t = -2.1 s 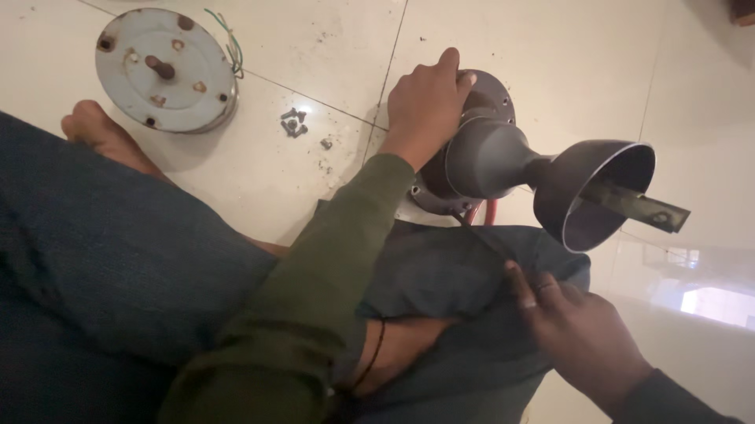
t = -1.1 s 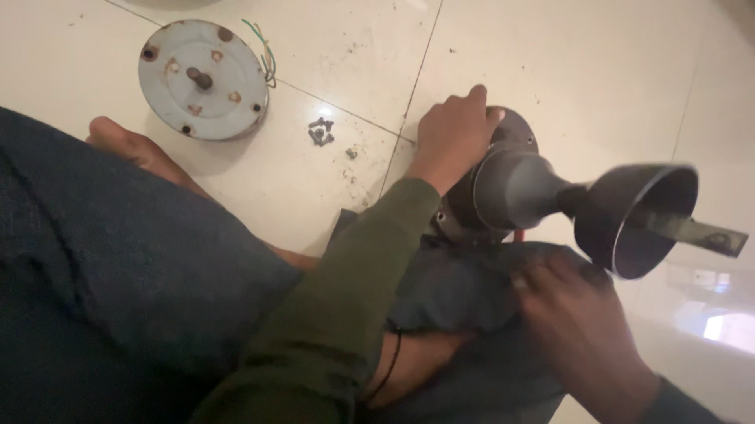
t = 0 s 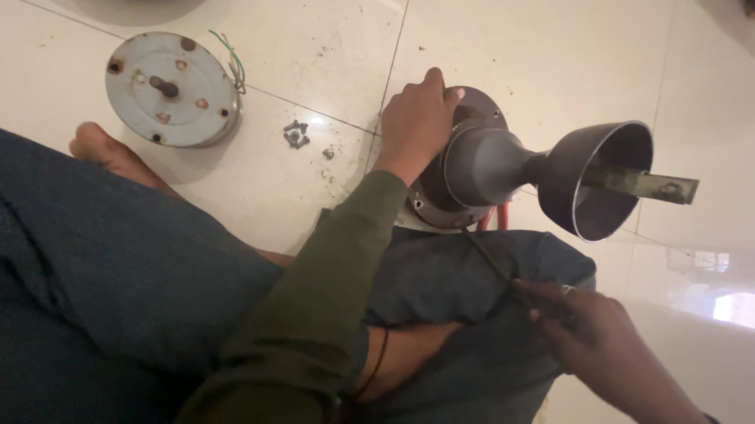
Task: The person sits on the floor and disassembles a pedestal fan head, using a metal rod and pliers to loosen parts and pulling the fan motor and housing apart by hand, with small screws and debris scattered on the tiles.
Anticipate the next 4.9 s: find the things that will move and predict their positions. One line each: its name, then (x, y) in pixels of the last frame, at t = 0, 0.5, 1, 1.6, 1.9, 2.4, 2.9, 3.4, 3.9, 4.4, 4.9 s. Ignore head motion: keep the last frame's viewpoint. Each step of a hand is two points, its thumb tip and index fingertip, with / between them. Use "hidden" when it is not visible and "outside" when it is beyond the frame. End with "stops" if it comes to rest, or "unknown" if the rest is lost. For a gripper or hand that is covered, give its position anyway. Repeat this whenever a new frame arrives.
dark fan motor housing with downrod and canopy cups: (519, 168) (522, 163) (528, 190) (520, 154) (511, 140) (479, 138) (467, 144) (468, 141) (459, 147) (497, 189) (514, 180)
long metal rod (screwdriver): (510, 280) (503, 283) (508, 275) (516, 232) (529, 284) (519, 298) (509, 305) (511, 304) (496, 288) (482, 290) (494, 287)
left hand: (459, 89)/(437, 93) (458, 80)/(437, 84) (475, 90)/(456, 80) (452, 80)/(431, 84) (448, 75)/(427, 79) (435, 217)/(444, 208) (429, 219)/(428, 209) (435, 221)/(426, 215) (424, 96)/(390, 101) (438, 109)/(411, 115) (425, 108)/(404, 119)
right hand: (534, 316)/(517, 283) (524, 314)/(511, 287) (541, 299)/(526, 279) (591, 289)/(546, 233) (560, 319)/(563, 309) (513, 342)/(528, 330) (500, 348)/(515, 333) (502, 344)/(519, 329) (508, 329)/(516, 301) (499, 321)/(491, 303) (509, 304)/(505, 293)

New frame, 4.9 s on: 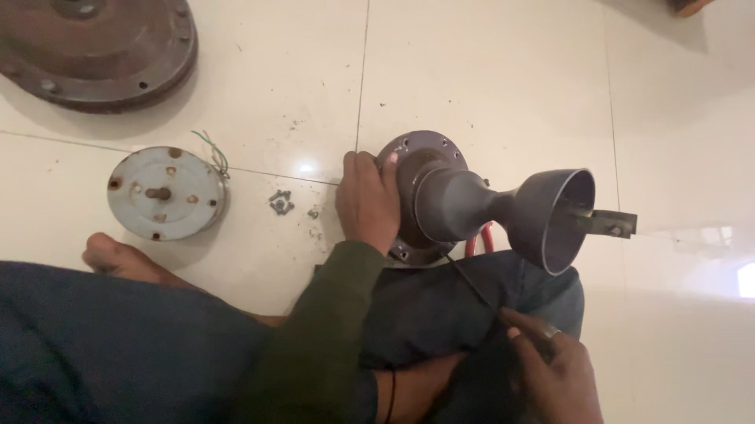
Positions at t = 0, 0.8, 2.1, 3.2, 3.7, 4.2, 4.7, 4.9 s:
dark fan motor housing with downrod and canopy cups: (486, 206) (495, 216) (482, 170) (443, 150) (422, 156) (420, 157) (423, 160) (418, 155)
long metal rod (screwdriver): (492, 309) (502, 303) (509, 254) (526, 290) (524, 194) (510, 195) (505, 194) (496, 193)
left hand: (392, 157)/(376, 169) (418, 154)/(396, 164) (393, 137)/(374, 149) (403, 216)/(400, 209) (375, 221)/(369, 210) (372, 223)/(375, 208) (392, 237)/(397, 226) (392, 234)/(388, 229)
right hand: (508, 324)/(504, 312) (524, 320)/(516, 307) (542, 280)/(523, 253) (518, 326)/(534, 307) (524, 214)/(529, 201) (513, 215)/(511, 202) (508, 212)/(504, 200) (500, 212)/(494, 200)

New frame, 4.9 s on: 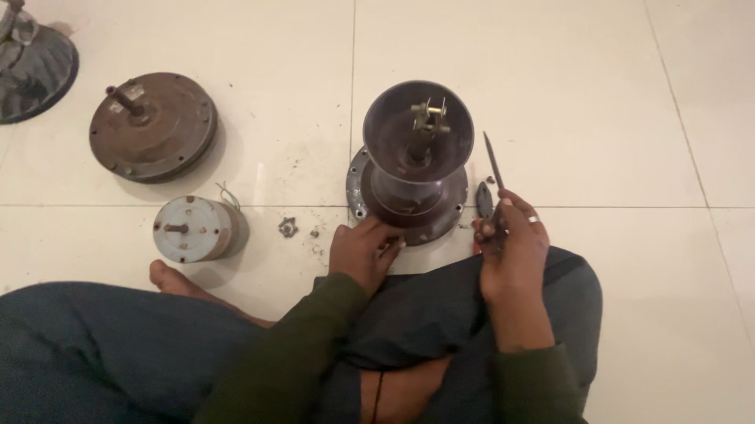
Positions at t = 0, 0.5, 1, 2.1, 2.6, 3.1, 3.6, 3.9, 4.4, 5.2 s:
long metal rod (screwdriver): (499, 185) (489, 192) (485, 198) (483, 196) (486, 193) (486, 190) stops
left hand: (400, 244)/(397, 240) (406, 247)/(406, 238) (407, 244)/(408, 237) (397, 242)/(397, 232) (407, 246)/(410, 232) (410, 246)/(406, 229) (411, 241)/(405, 229) (404, 240)/(396, 232) (398, 234)/(391, 229) (394, 231)/(385, 222)
right hand: (505, 204)/(500, 193) (496, 203)/(491, 196) (489, 204)/(483, 197) (488, 202)/(482, 195) (492, 199)/(486, 193) (491, 199)/(485, 193) (488, 198)/(482, 192) stops

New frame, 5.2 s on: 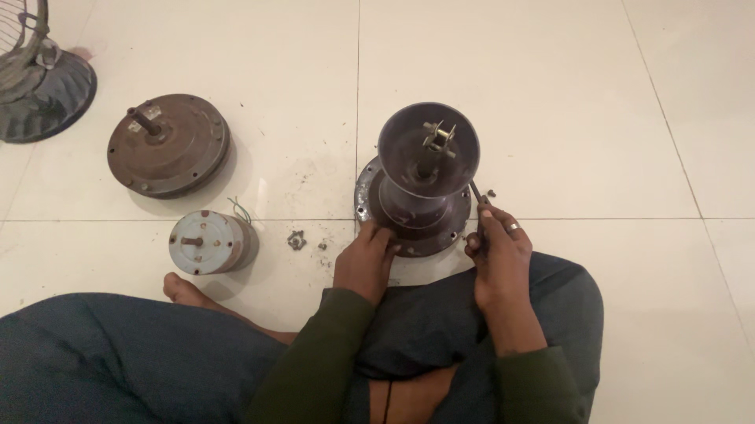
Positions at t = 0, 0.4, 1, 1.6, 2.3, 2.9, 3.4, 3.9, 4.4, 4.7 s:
long metal rod (screwdriver): (481, 206) (478, 202) (478, 204) (476, 202) (475, 201) (476, 204) (501, 200) (495, 278) (461, 310) (466, 307)
left hand: (399, 245)/(390, 236) (405, 238)/(378, 241) (394, 237)/(380, 242) (371, 231)/(367, 225) (380, 233)/(365, 235) (306, 232)/(306, 220) (319, 239)/(321, 228) (364, 222)/(363, 222) (387, 237)/(378, 238) (393, 238)/(374, 239)
right hand: (485, 214)/(479, 208) (485, 215)/(478, 207) (484, 214)/(479, 207) (483, 215)/(477, 208) (481, 215)/(475, 209) (482, 215)/(475, 208) (516, 214)/(507, 206) (503, 294)/(501, 269) (477, 328)/(476, 312) (486, 328)/(487, 317)

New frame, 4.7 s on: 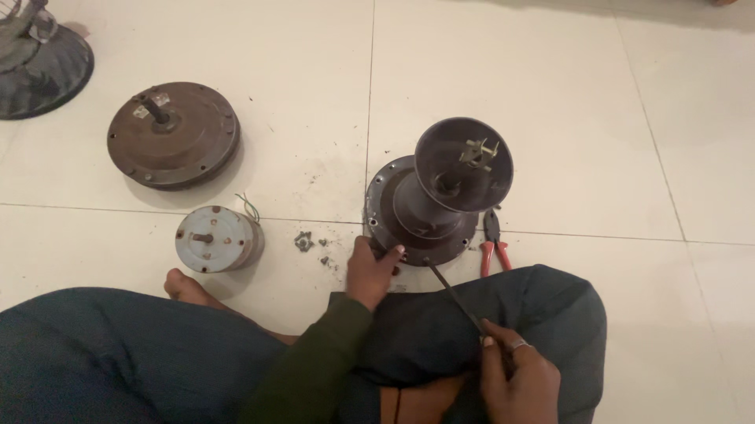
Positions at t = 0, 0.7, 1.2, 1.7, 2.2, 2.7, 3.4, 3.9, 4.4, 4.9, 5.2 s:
dark fan motor housing with downrod and canopy cups: (439, 193) (463, 212) (460, 209) (462, 199) (465, 210) (478, 214) (475, 231) (470, 213) (456, 208) (450, 201) (453, 202)
long metal rod (screwdriver): (471, 316) (496, 287) (466, 283) (494, 324) (489, 324) (494, 318) (471, 296) (484, 300) (489, 301) (486, 311) (484, 310)
left hand: (398, 244)/(378, 244) (387, 185)/(379, 201) (389, 185)/(381, 198) (386, 189)/(379, 205) (387, 188)/(380, 204) (393, 188)/(384, 204) (403, 191)/(400, 193) (391, 188)/(390, 201) (379, 196)/(381, 205) stops
right hand: (490, 337)/(490, 326) (510, 301)/(508, 306) (511, 314)/(478, 289) (508, 348)/(509, 324) (504, 350)/(503, 325) (508, 337)/(509, 321) (499, 332)/(508, 322) (521, 350)/(491, 302) (503, 325)/(506, 306) (505, 341)/(506, 315) (500, 337)/(502, 313)

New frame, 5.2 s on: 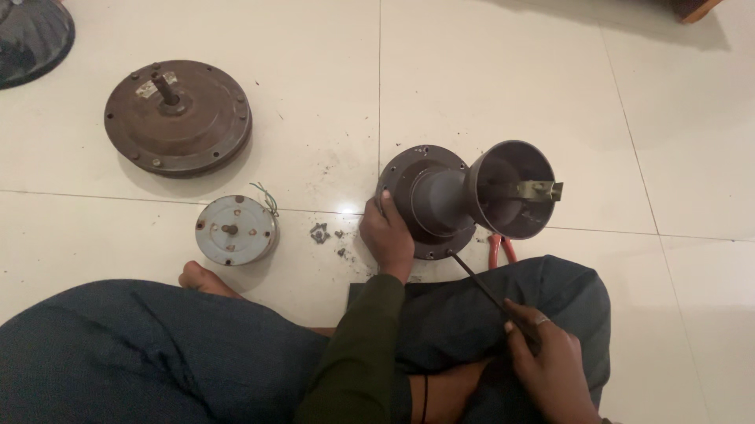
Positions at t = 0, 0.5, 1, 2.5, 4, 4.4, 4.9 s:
dark fan motor housing with downrod and canopy cups: (462, 198) (482, 225) (463, 203) (452, 162) (489, 226) (477, 211) (466, 208)
long metal rod (screwdriver): (493, 300) (488, 279) (493, 276) (474, 251) (521, 319) (527, 303) (526, 309)
left hand: (386, 193)/(389, 199) (409, 188)/(400, 186) (392, 184)/(390, 199) (386, 181)/(384, 193) (428, 177)/(407, 201) (418, 175)/(409, 184) (413, 172)/(402, 183)
right hand: (510, 325)/(509, 302) (521, 301)/(518, 285) (514, 299)/(512, 287) (495, 301)/(484, 264) (546, 353)/(540, 318) (552, 333)/(541, 303) (557, 341)/(549, 312)

